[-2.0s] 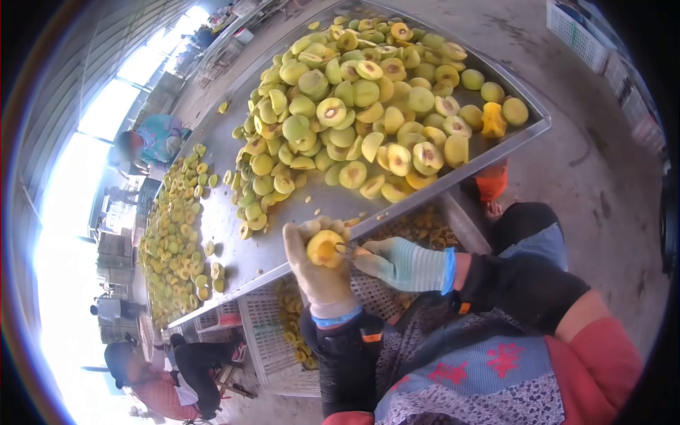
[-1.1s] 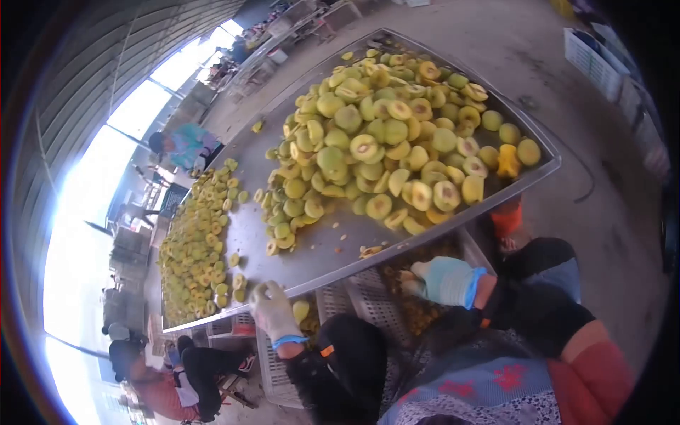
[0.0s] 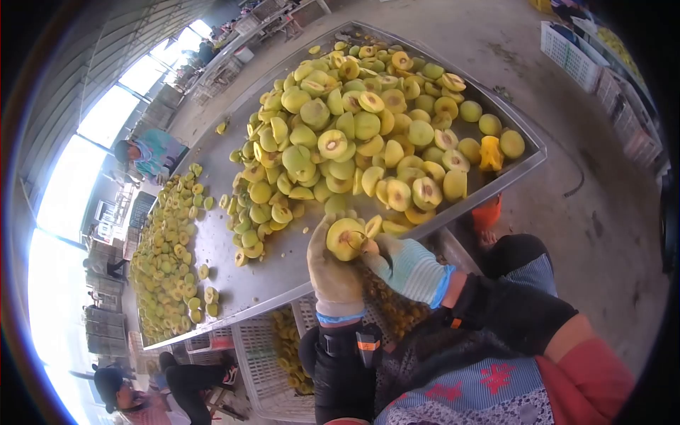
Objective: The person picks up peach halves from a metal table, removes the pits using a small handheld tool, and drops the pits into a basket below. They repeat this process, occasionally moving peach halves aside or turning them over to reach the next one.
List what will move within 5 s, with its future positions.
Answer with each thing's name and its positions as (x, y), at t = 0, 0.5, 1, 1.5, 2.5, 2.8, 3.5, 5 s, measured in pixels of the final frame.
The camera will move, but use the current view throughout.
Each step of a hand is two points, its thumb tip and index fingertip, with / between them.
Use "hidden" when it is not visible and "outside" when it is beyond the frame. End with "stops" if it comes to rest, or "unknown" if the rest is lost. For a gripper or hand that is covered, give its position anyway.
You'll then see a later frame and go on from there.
wooden-handled pitting tool: (361, 243) (369, 256) (370, 273) (372, 293) (375, 245) (380, 237) (367, 251) (366, 276)
peach half: (345, 238) (350, 246) (355, 262) (320, 281) hidden hidden hidden hidden
peach half: (373, 225) (373, 225) (373, 225) (373, 225) (348, 208) (359, 234) (354, 246) (356, 263)
left hand: (318, 227)/(337, 219) (329, 231)/(344, 230) (333, 229)/(361, 241) (292, 245)/(310, 255) (331, 193)/(340, 188) (344, 222)/(355, 214) (319, 229)/(340, 228) (332, 230)/(360, 242)
right hand: (367, 252)/(377, 250) (358, 256)/(361, 260) (364, 273)/(369, 286) (372, 298)/(398, 320) (391, 247)/(400, 247) (378, 243)/(382, 245) (365, 257)/(360, 269) (364, 282)/(380, 311)

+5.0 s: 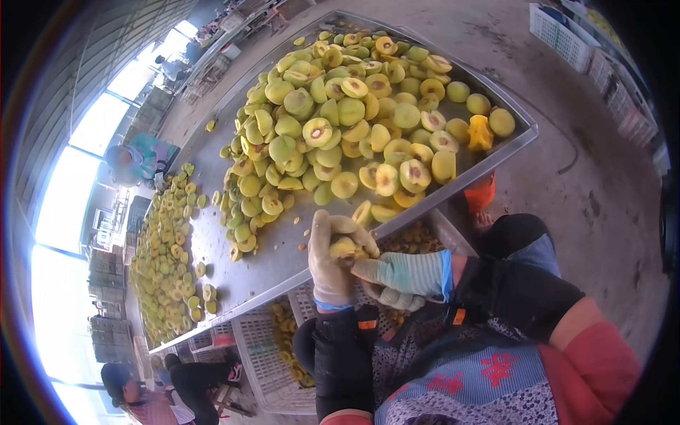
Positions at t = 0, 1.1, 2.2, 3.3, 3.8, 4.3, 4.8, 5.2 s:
wooden-handled pitting tool: (355, 262) (384, 214) (359, 244) (369, 273) (379, 266) (372, 218) (358, 235) (355, 243)
peach half: (344, 185) (350, 179) (348, 236) (323, 265) hidden hidden hidden hidden
peach half: (371, 175) (371, 175) (371, 175) (371, 175) (352, 183) (347, 223) (340, 231) (340, 242)
left hand: (317, 217)/(347, 228) (358, 186)/(341, 168) (312, 218)/(341, 217) (299, 238)/(314, 244) (352, 176)/(332, 171) (336, 198)/(336, 200) (309, 218)/(326, 205) (303, 222)/(334, 214)
right hand: (352, 268)/(371, 298) (385, 218)/(379, 234) (357, 249)/(352, 260) (372, 274)/(392, 301) (379, 271)/(392, 274) (373, 225)/(377, 236) (354, 240)/(364, 245) (352, 251)/(354, 254)

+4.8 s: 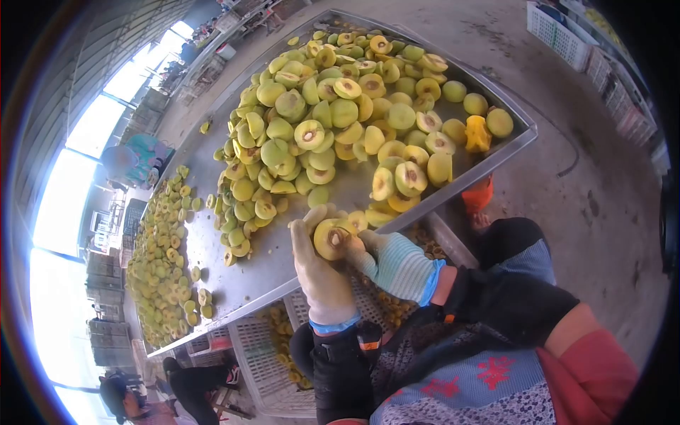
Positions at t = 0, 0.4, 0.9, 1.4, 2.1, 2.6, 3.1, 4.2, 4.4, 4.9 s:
wooden-handled pitting tool: (351, 242) (348, 250) (348, 258) (349, 265) (352, 278) (366, 285) (372, 218) (343, 261) (342, 266) (347, 285)
peach half: (333, 238) (334, 250) (338, 252) (343, 255) (344, 266) hidden hidden hidden hidden hidden
peach half: (357, 221) (357, 221) (357, 221) (357, 221) (357, 221) (357, 221) (352, 220) (326, 260) (329, 262) (340, 273)
left hand: (299, 226)/(318, 212) (293, 231)/(325, 222) (300, 232)/(334, 233) (310, 227)/(347, 238) (319, 231)/(343, 262) (235, 278)/(234, 281) (360, 206)/(350, 208) (279, 241)/(316, 243) (283, 242)/(322, 249) (303, 235)/(324, 265)
right hand: (346, 248)/(358, 252) (345, 259)/(348, 261) (342, 266)/(336, 283) (343, 268)/(345, 294) (354, 275)/(382, 309) (363, 278)/(384, 313) (376, 225)/(372, 244) (339, 268)/(344, 276) (338, 271)/(344, 286) (349, 286)/(378, 316)

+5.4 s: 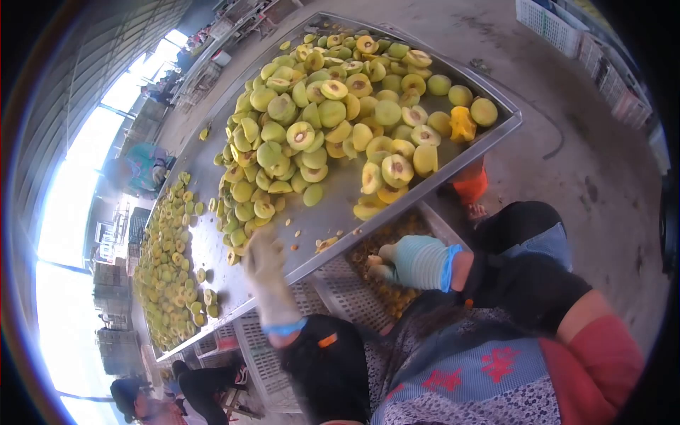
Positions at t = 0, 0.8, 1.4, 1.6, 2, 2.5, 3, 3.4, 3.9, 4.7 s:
wooden-handled pitting tool: (374, 260) (356, 233) (341, 243) (338, 250) (340, 258) (365, 272) (387, 195) (361, 230) (355, 238) (354, 261)
peach half: (371, 177) (337, 224) (320, 241) (324, 244) (328, 246) hidden hidden hidden hidden hidden
peach half: (368, 209) (368, 209) (368, 209) (368, 209) (368, 209) (368, 209) (371, 193) (353, 221) (344, 230) (342, 248)
left hand: (260, 241)/(266, 231) (323, 202)/(314, 189) (289, 227)/(314, 218) (293, 228)/(319, 224) (304, 224)/(327, 231) (246, 291)/(247, 295) (372, 188)/(362, 187) (314, 207)/(346, 206) (310, 215)/(332, 217) (314, 216)/(340, 218)
right hand: (374, 267)/(391, 268) (355, 236)/(364, 245) (338, 246)/(348, 255) (334, 256)/(339, 270) (341, 255)/(363, 289) (367, 273)/(393, 298) (386, 205)/(383, 223) (360, 235)/(361, 244) (355, 243)/(354, 259) (356, 261)/(381, 291)

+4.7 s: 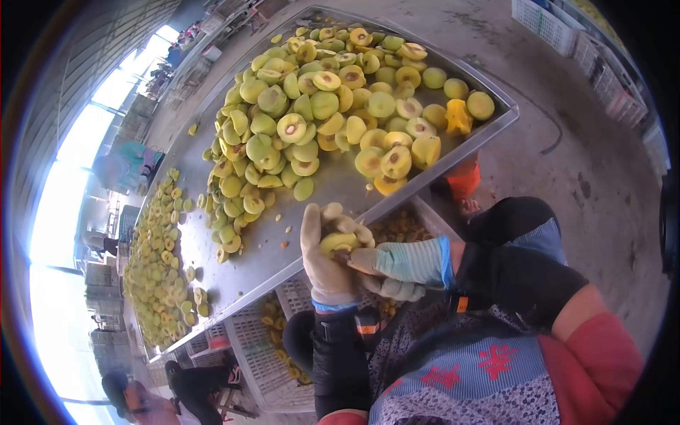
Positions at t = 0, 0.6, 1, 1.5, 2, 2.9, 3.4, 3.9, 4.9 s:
wooden-handled pitting tool: (348, 257) (375, 259) (399, 238) (363, 211) (333, 228) (340, 249) (337, 266) (341, 270) (357, 266)
peach half: (371, 161) (371, 161) (370, 153) (346, 204) (319, 229) (317, 240) (327, 249) (336, 252) (275, 285)
left hand: (306, 210)/(334, 212) (220, 264)/(219, 263) (378, 146)/(364, 141) (334, 199)/(329, 188) (281, 220)/(308, 202) (277, 223)/(310, 214) (312, 214)/(341, 228) (312, 215)/(345, 234) (256, 278)/(269, 270)
right hand: (351, 257)/(378, 289) (376, 268)/(393, 262) (394, 257)/(404, 250) (362, 215)/(366, 226) (336, 233)/(338, 238) (334, 253)/(337, 270) (337, 264)/(367, 299) (339, 268)/(371, 296) (353, 266)/(364, 286)

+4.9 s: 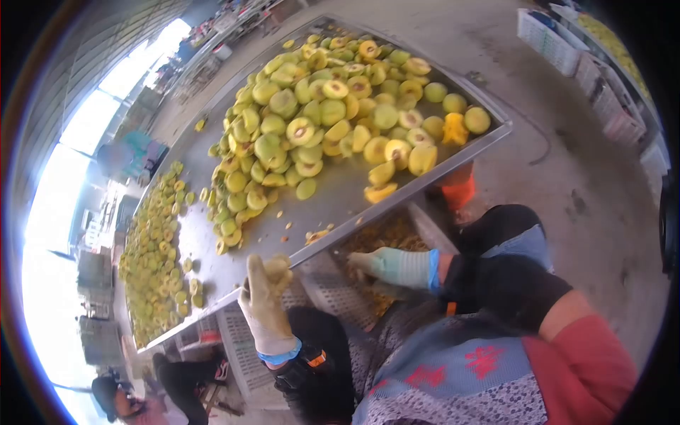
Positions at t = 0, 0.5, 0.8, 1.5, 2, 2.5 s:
wooden-handled pitting tool: (353, 261) (385, 203) (314, 196) (276, 205) (268, 206) (278, 208)
bitten peeled yellow peach: (455, 129) (455, 129) (453, 120) (415, 138) (362, 264) hidden
left hand: (259, 264)/(271, 258) (405, 237)/(413, 233) (321, 199)/(329, 190) (277, 207)/(291, 196) (273, 212)/(285, 202) (276, 209)/(292, 201)
right hand: (349, 260)/(358, 281) (378, 220)/(386, 203) (448, 130)/(447, 90) (424, 121)/(396, 101) (334, 202)/(282, 223) (337, 377)/(275, 346)

